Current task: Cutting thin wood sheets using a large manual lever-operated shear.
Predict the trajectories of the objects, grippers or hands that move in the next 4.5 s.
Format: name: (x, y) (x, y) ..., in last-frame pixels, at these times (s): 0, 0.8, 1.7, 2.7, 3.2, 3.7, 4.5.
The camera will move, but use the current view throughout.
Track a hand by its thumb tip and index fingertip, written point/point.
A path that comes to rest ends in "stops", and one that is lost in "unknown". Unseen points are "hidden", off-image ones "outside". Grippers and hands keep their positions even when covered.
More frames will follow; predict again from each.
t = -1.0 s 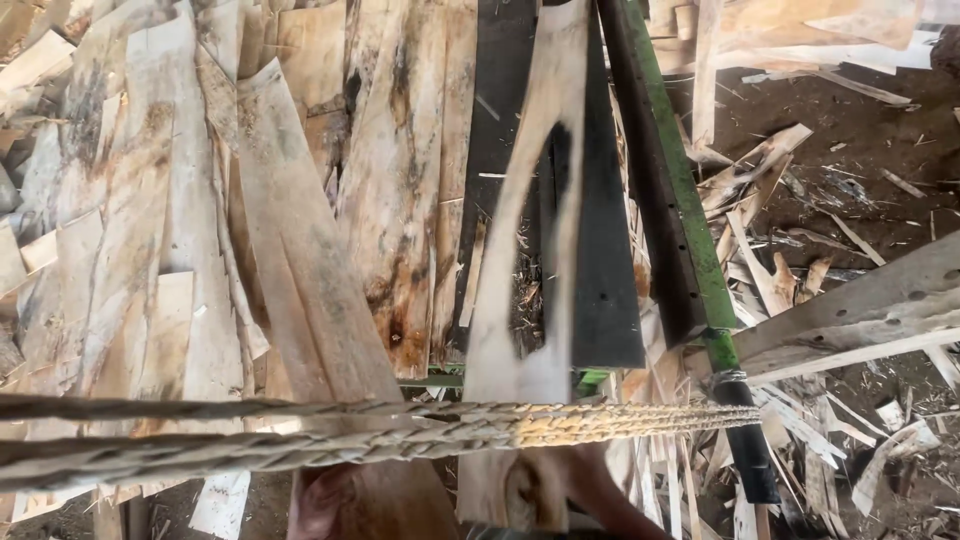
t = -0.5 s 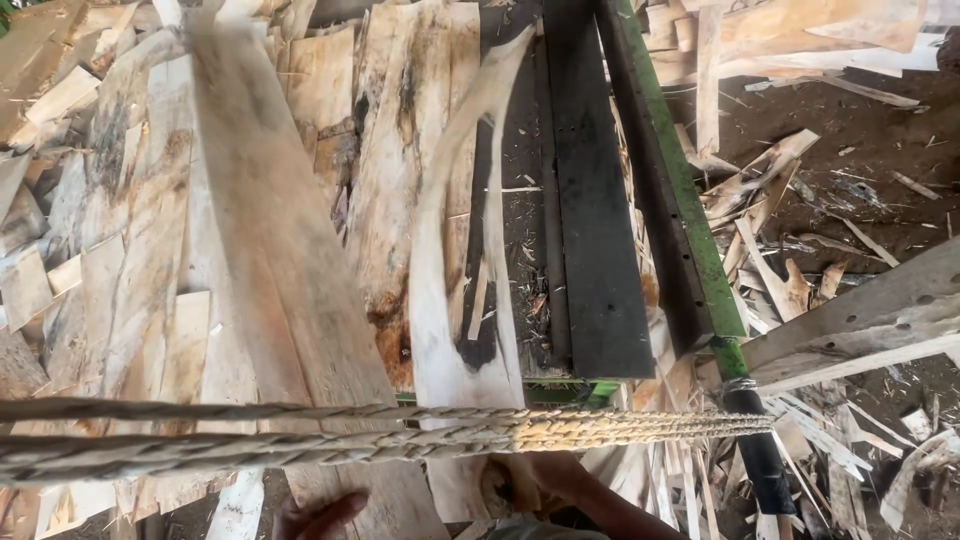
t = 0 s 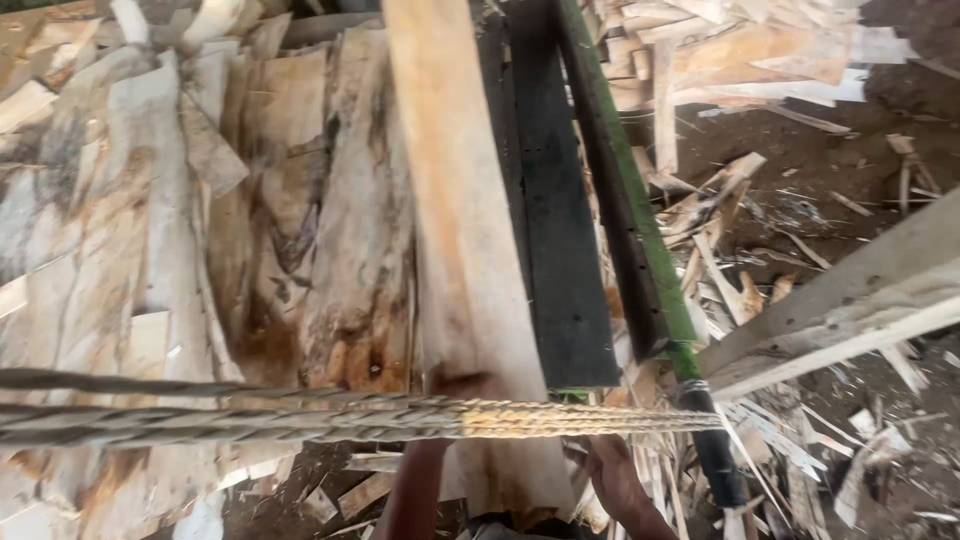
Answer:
long solid wood veneer sheet: (468, 225) (547, 225) (550, 234) (558, 237) (546, 231) (562, 226) (563, 207)
wood veneer sheet with a large hole: (437, 260) (449, 242) stops
green shear lever blade with black handle: (641, 233) (641, 233) (641, 233) (641, 233) (610, 212) (614, 220) (612, 228)
left hand: (447, 405)/(462, 382) (557, 422)/(558, 411) (565, 446)/(567, 436) (565, 430)/(565, 429) (557, 421)/(553, 389) (576, 411)/(567, 408) (559, 344)/(554, 327)
right hand: (589, 442)/(576, 435) (594, 433)/(604, 428) (585, 409)/(609, 374) (635, 420)/(627, 416) (679, 415)/(678, 384) (667, 418)/(677, 383) (662, 425)/(675, 398)

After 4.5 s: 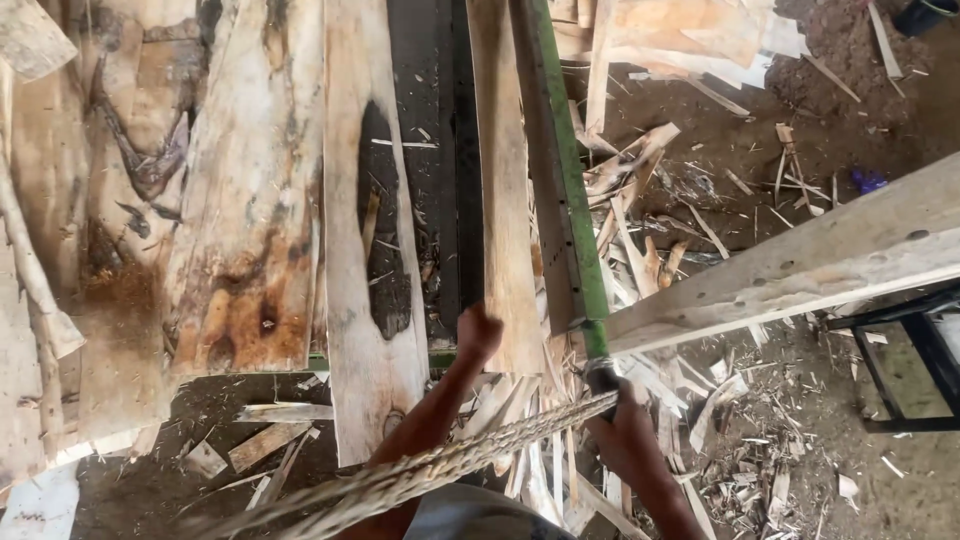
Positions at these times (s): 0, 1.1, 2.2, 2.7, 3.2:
long solid wood veneer sheet: (506, 172) (473, 204) (466, 220) (329, 243) outside
green shear lever blade with black handle: (574, 210) (586, 210) (556, 194) (556, 194) hidden
left hand: (488, 320)/(483, 302) (450, 392)/(445, 377) (453, 421)/(426, 389) (347, 536)/(350, 500) outside/(110, 524)

